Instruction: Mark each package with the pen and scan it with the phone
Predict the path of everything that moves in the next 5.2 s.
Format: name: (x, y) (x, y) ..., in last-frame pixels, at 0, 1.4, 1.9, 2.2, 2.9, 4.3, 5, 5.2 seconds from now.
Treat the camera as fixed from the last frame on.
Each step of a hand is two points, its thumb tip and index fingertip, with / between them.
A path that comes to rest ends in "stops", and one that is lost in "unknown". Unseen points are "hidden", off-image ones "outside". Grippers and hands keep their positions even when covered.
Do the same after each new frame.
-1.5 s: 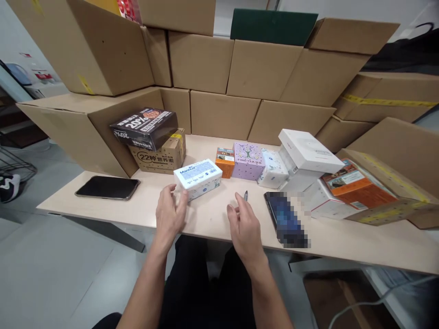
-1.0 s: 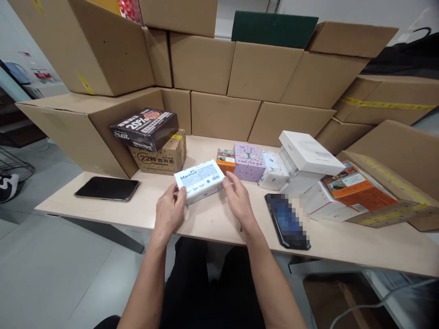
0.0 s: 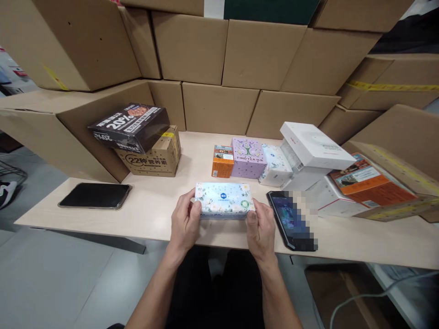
black and clear pen: hidden (251, 211) (271, 200) (307, 235) (253, 210) (271, 216) (248, 215) (247, 222)
left hand: (198, 201)/(197, 188) (213, 219)/(218, 205) (223, 224)/(225, 210) (226, 222)/(226, 209) (229, 222)/(229, 208) (230, 223)/(229, 209) (228, 217)/(230, 200) (224, 218)/(227, 201)
right hand: (251, 213)/(245, 198) (254, 215)/(252, 215) (269, 220)/(269, 203) (318, 226)/(311, 226) (237, 195)/(235, 197) (260, 198)/(257, 196) (254, 214)/(246, 194) (262, 217)/(260, 199)

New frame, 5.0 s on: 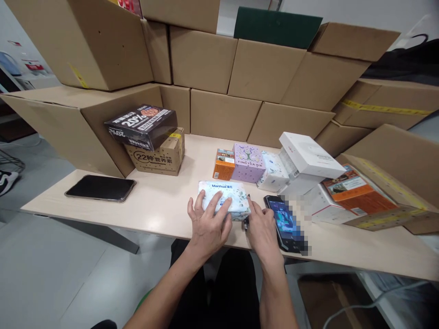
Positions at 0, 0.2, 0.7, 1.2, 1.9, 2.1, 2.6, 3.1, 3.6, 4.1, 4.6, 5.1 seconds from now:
rugged black phone: (286, 224) (286, 224) (284, 222) (282, 222) (303, 225) (308, 230) (277, 250) (243, 225) (236, 221) (236, 221) (239, 217) (288, 223)
left hand: (228, 215)/(231, 199) (224, 216)/(228, 200) (218, 217)/(221, 203) (217, 216)/(219, 201) (215, 215)/(216, 200) (215, 215)/(216, 199) (214, 214)/(214, 199) (215, 223)/(218, 207) (215, 225)/(220, 207) (214, 225)/(220, 207) (215, 224)/(220, 204) (215, 214)/(208, 180)
right hand: (252, 215)/(245, 196) (259, 218)/(258, 201) (272, 228)/(297, 219) (272, 228)/(295, 218) (311, 235)/(311, 221) (323, 246)/(303, 224) (294, 278)/(261, 235) (227, 242)/(254, 219) (222, 236)/(251, 214) (222, 234)/(252, 214) (224, 232)/(255, 210) (274, 231)/(306, 225)

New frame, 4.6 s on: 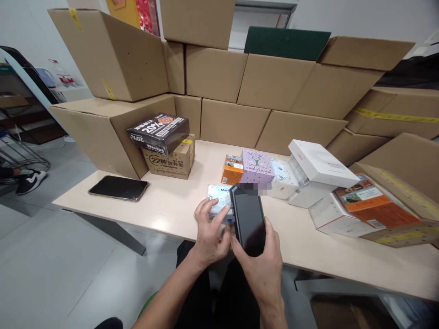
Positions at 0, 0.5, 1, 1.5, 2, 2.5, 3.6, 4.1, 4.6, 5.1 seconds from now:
white and blue tissue pack: (227, 201) (232, 204) (206, 193) (209, 168) (212, 164) stops
black and clear pen: (253, 220) (253, 220) (253, 220) (253, 220) (253, 220) (253, 220) (253, 220) (253, 220) (250, 218) (263, 209)
rugged black phone: (248, 220) (298, 231) (299, 230) (300, 230) (305, 235) stops
dark snack box printed 20%: (158, 133) (158, 133) (158, 133) (158, 133) (160, 133) (175, 149) (227, 194) (226, 199) stops
left hand: (223, 226)/(229, 207) (224, 217)/(217, 184) (201, 206)/(190, 186) (220, 184)/(205, 166) (162, 141)/(147, 130) (168, 182)/(155, 167) (211, 210)/(198, 182) (207, 205)/(205, 188) (199, 203)/(203, 194) (199, 214)/(207, 207)
right hand: (233, 235)/(264, 216) (283, 238)/(318, 235) (289, 235)/(310, 233) (290, 238)/(293, 235) (286, 241)/(288, 236) (274, 238)/(274, 232) (250, 218)/(250, 206) (253, 219)/(249, 210) (252, 220)/(250, 207) (266, 220)/(262, 214)

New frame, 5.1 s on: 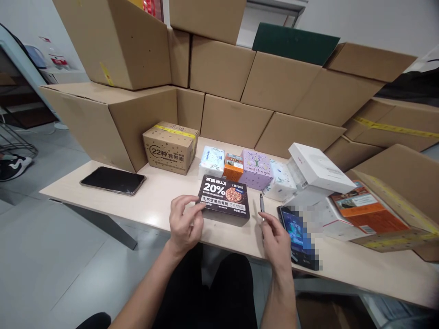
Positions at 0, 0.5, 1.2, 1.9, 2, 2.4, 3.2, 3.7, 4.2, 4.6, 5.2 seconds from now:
black and clear pen: (262, 210) (286, 228) (273, 214) (265, 212) (266, 212) (265, 212) (271, 213) (258, 219) (252, 221) stops
left hand: (198, 211)/(207, 205) (226, 217)/(232, 214) (227, 220)/(236, 213) (228, 222)/(236, 214) (228, 221)/(236, 213) (228, 222)/(236, 213) (228, 222)/(235, 214) (226, 222)/(235, 216) (226, 222)/(235, 215) (226, 222)/(235, 215) (222, 220)/(231, 214)
right hand: (264, 221)/(259, 214) (280, 225)/(284, 221) (262, 205)/(256, 203) (250, 206)/(244, 208) (248, 206)/(244, 209) (246, 206)/(241, 209) (250, 206)/(246, 208) (267, 223)/(256, 202) (265, 222)/(265, 204) (283, 244)/(309, 237) (283, 243)/(310, 236)

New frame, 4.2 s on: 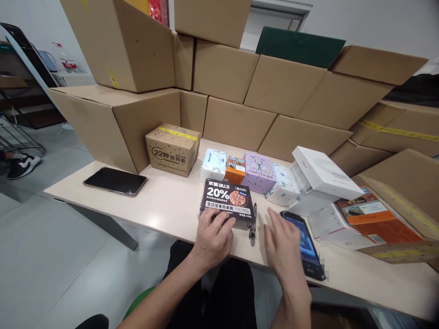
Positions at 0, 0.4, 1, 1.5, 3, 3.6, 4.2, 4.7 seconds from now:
rugged black phone: (303, 244) (297, 242) (295, 243) (254, 236) (245, 231) (246, 230) (294, 242) (295, 242)
left hand: (227, 227)/(236, 219) (227, 226)/(236, 219) (223, 224)/(232, 218) (221, 223)/(229, 213) (221, 226)/(227, 209) (222, 226)/(227, 208) (221, 220)/(225, 203) (223, 221)/(225, 205)
right hand: (267, 227)/(267, 208) (285, 251)/(313, 243) (285, 250)/(314, 243) (241, 255)/(273, 241) (232, 246)/(258, 232) (233, 244)/(264, 231) (278, 249)/(315, 245) (282, 248)/(306, 242)

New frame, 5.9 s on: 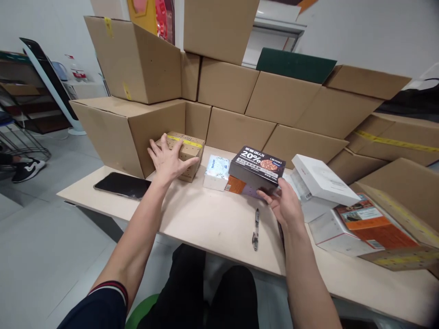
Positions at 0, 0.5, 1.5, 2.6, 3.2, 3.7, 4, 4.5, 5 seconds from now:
black and clear pen: (256, 229) (256, 229) (256, 229) (256, 229) (285, 231) (312, 233) (377, 238) (289, 177) (282, 177)
small printed cardboard box with yellow tape: (181, 156) (178, 166) (236, 205) (228, 202) (243, 207) (244, 205) (242, 204) (239, 203) (237, 202)
left hand: (197, 160)/(183, 143) (195, 172)/(181, 156) (204, 220)/(205, 202) (215, 226)/(222, 204) (240, 228)/(246, 205) (261, 242)/(270, 226) (259, 229)/(263, 210) (257, 227)/(260, 212) (256, 227)/(259, 212)

